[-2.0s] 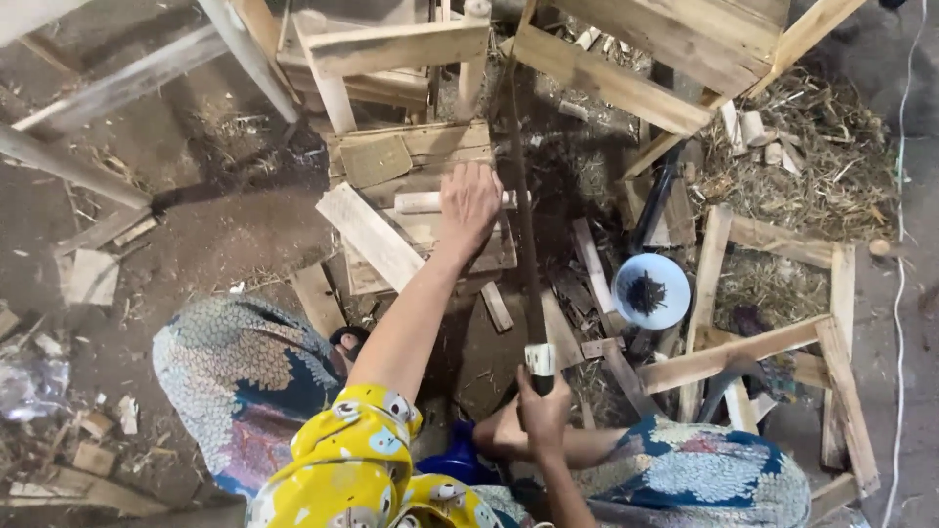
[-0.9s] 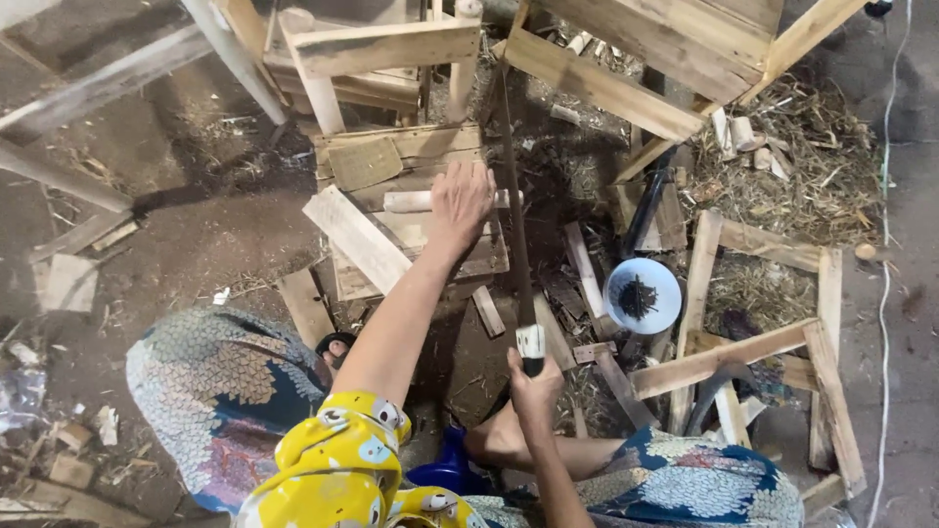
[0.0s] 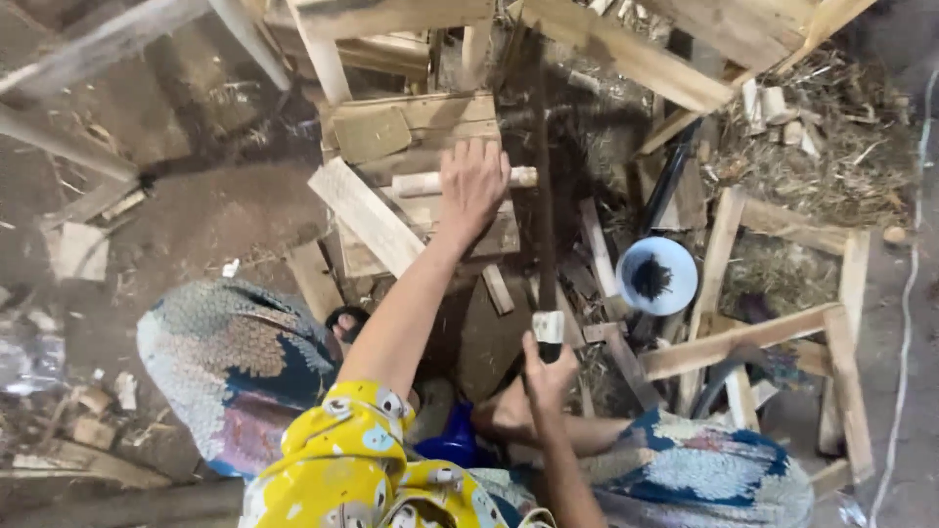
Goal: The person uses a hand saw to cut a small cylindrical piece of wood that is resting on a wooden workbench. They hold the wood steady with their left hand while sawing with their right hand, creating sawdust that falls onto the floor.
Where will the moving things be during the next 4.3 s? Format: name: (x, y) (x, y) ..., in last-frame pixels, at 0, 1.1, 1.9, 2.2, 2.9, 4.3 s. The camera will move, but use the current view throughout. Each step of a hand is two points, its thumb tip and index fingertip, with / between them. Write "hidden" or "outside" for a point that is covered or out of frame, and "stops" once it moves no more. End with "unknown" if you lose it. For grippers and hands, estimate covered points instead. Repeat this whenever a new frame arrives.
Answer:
hand saw with black and white handle: (546, 223) (531, 236) (531, 196) (535, 207) (533, 245) (531, 204)
right hand: (527, 334)/(542, 353) (524, 349)/(536, 353) (524, 300)/(531, 321) (518, 324)/(535, 335) (519, 363)/(528, 361) (518, 305)/(533, 300)

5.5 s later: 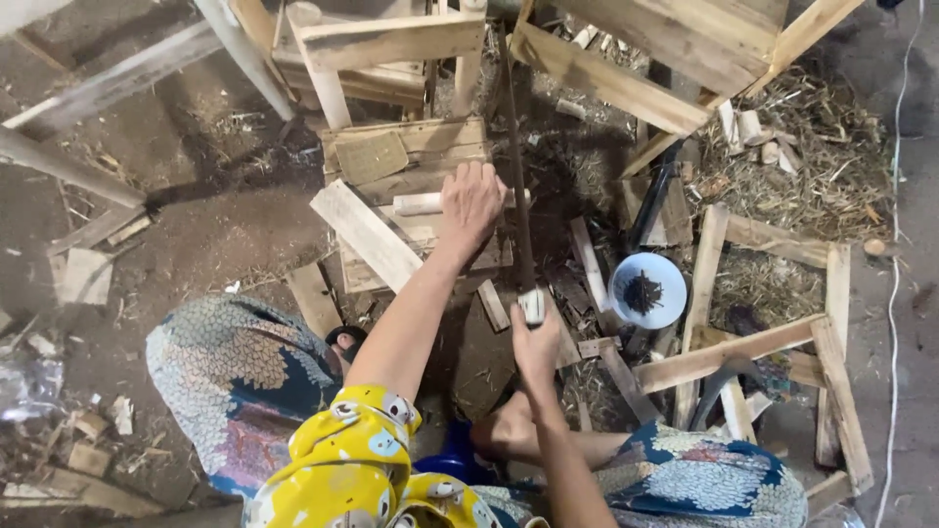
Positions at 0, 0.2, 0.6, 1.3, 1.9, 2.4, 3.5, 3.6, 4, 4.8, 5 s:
hand saw with black and white handle: (521, 205) (526, 251) (523, 269) (522, 235) (528, 273) (527, 246) (525, 242) (525, 279) (526, 260) (527, 282) (529, 282)
right hand: (512, 301)/(531, 300) (514, 352)/(532, 352) (512, 373)/(521, 365) (514, 341)/(537, 321) (509, 376)/(528, 372) (514, 351)/(531, 356) (516, 347)/(521, 353) (514, 385)/(527, 372) (519, 363)/(526, 364) (519, 388)/(533, 369) (519, 389)/(524, 387)

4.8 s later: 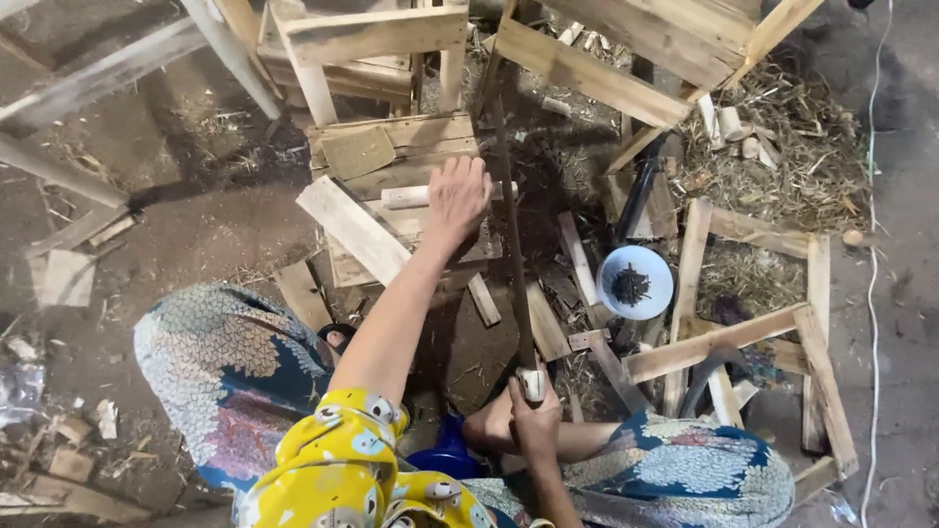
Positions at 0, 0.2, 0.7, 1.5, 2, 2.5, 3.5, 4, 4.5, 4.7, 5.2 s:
hand saw with black and white handle: (519, 280) (521, 281) (521, 280) (519, 276) (518, 260) (513, 221) (514, 220) (509, 235) (528, 256) (576, 239) (572, 237)
left hand: (484, 171)/(476, 176) (493, 188)/(483, 178) (490, 185)/(488, 172) (478, 172)/(473, 184) (483, 176)/(475, 183) (480, 177)/(474, 184) (478, 172)/(472, 180) (474, 162)/(466, 172) (488, 177)/(478, 176) (497, 199)/(488, 179) (490, 196)/(494, 177)
right hand: (511, 386)/(525, 367) (512, 386)/(516, 384) (517, 384)/(527, 375) (511, 377)/(516, 379) (510, 361)/(520, 365) (503, 314)/(521, 318) (499, 320)/(518, 318) (507, 332)/(521, 338) (511, 353)/(519, 359) (542, 340)/(559, 333) (543, 337)/(545, 346)

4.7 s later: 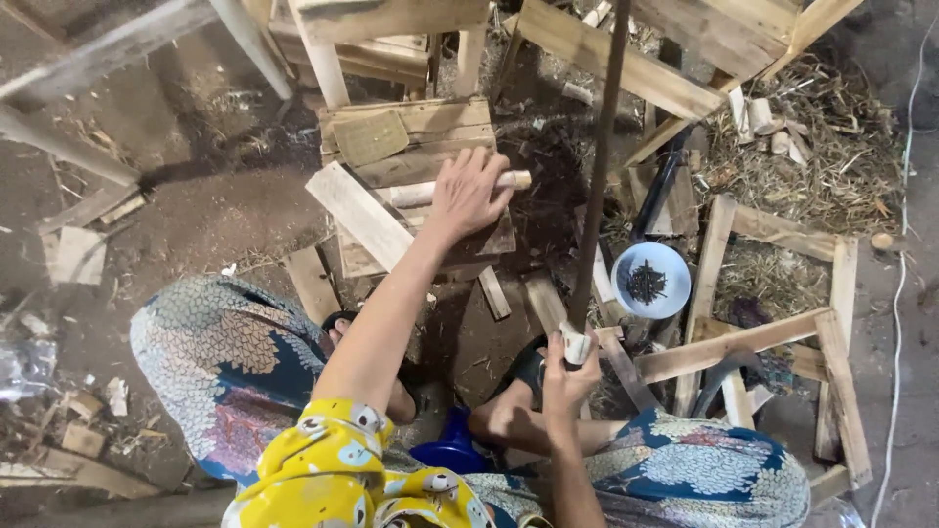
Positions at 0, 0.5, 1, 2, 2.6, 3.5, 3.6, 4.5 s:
hand saw with black and white handle: (591, 230) (586, 228) (579, 225) (576, 228) (536, 232) (527, 238) (527, 237) (520, 222)
short cylindrical piece of wood: (459, 188) (461, 187) (497, 197) (503, 208) (457, 204) (455, 218) stops
left hand: (510, 187)/(501, 166) (502, 184)/(507, 165) (522, 164)/(538, 152) (544, 193)/(544, 195) (495, 208)/(499, 188) (502, 227)/(505, 208) (502, 227)/(505, 207) (497, 184)/(488, 189)
right hand: (552, 333)/(570, 326) (553, 331)/(556, 340) (550, 331)/(558, 330) (549, 330)/(556, 331) (523, 333)/(528, 352) (517, 336)/(524, 350) (516, 336)/(523, 350) (512, 320)/(521, 326)

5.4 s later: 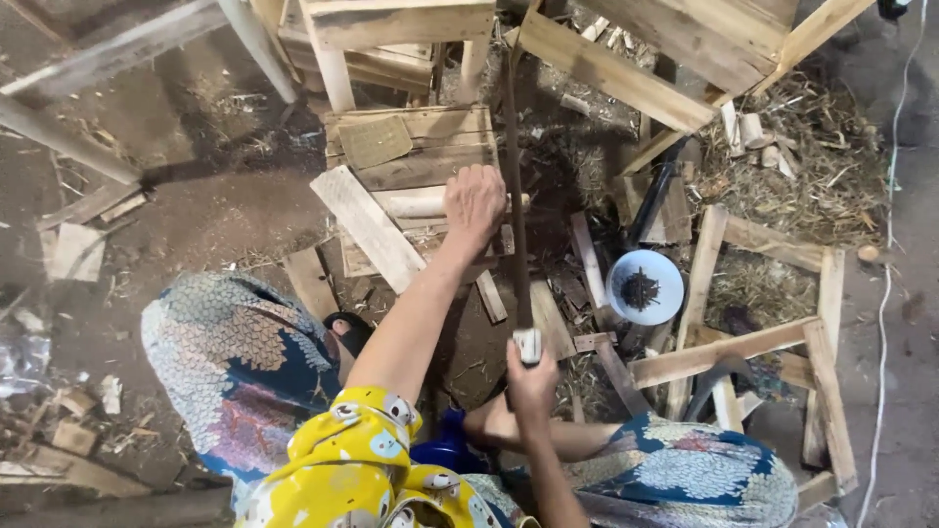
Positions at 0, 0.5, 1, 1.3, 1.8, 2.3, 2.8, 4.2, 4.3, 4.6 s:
hand saw with black and white handle: (519, 242) (519, 242) (531, 238) (521, 261) (522, 267) (523, 276) (521, 242) (520, 213) (521, 244) (519, 208)
right hand: (502, 346)/(519, 352) (510, 343)/(530, 340) (516, 338)/(530, 346) (512, 365)/(532, 342) (508, 370)/(526, 359) (509, 374)/(528, 365) (508, 341)/(527, 337) (502, 310)/(521, 305) (502, 344)/(524, 337) (507, 307)/(525, 301)

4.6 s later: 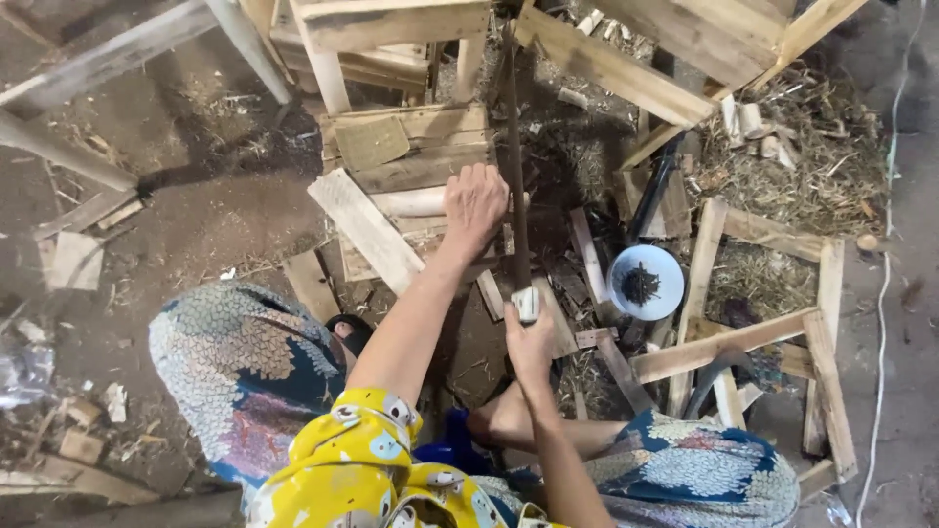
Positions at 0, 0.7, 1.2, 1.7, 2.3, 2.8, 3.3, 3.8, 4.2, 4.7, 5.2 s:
hand saw with black and white handle: (518, 204) (525, 247) (521, 215) (522, 202) (524, 264) (525, 272) (525, 250) stops
left hand: (494, 178)/(489, 183) (495, 175)/(490, 179) (496, 176)/(491, 180) (496, 176)/(492, 180) (495, 173)/(490, 180) (498, 176)/(493, 184) (499, 177)/(492, 184) (499, 175)/(493, 180) (488, 206)/(490, 187) (486, 204)/(488, 187) (499, 165)/(485, 180)
right hand: (506, 304)/(524, 298) (512, 352)/(527, 353) (512, 315)/(522, 325) (503, 301)/(526, 294) (516, 357)/(523, 360) (511, 371)/(530, 358) (508, 353)/(523, 353) (509, 348)/(519, 360) (510, 348)/(517, 363) (505, 353)/(521, 342) (510, 356)/(533, 322)

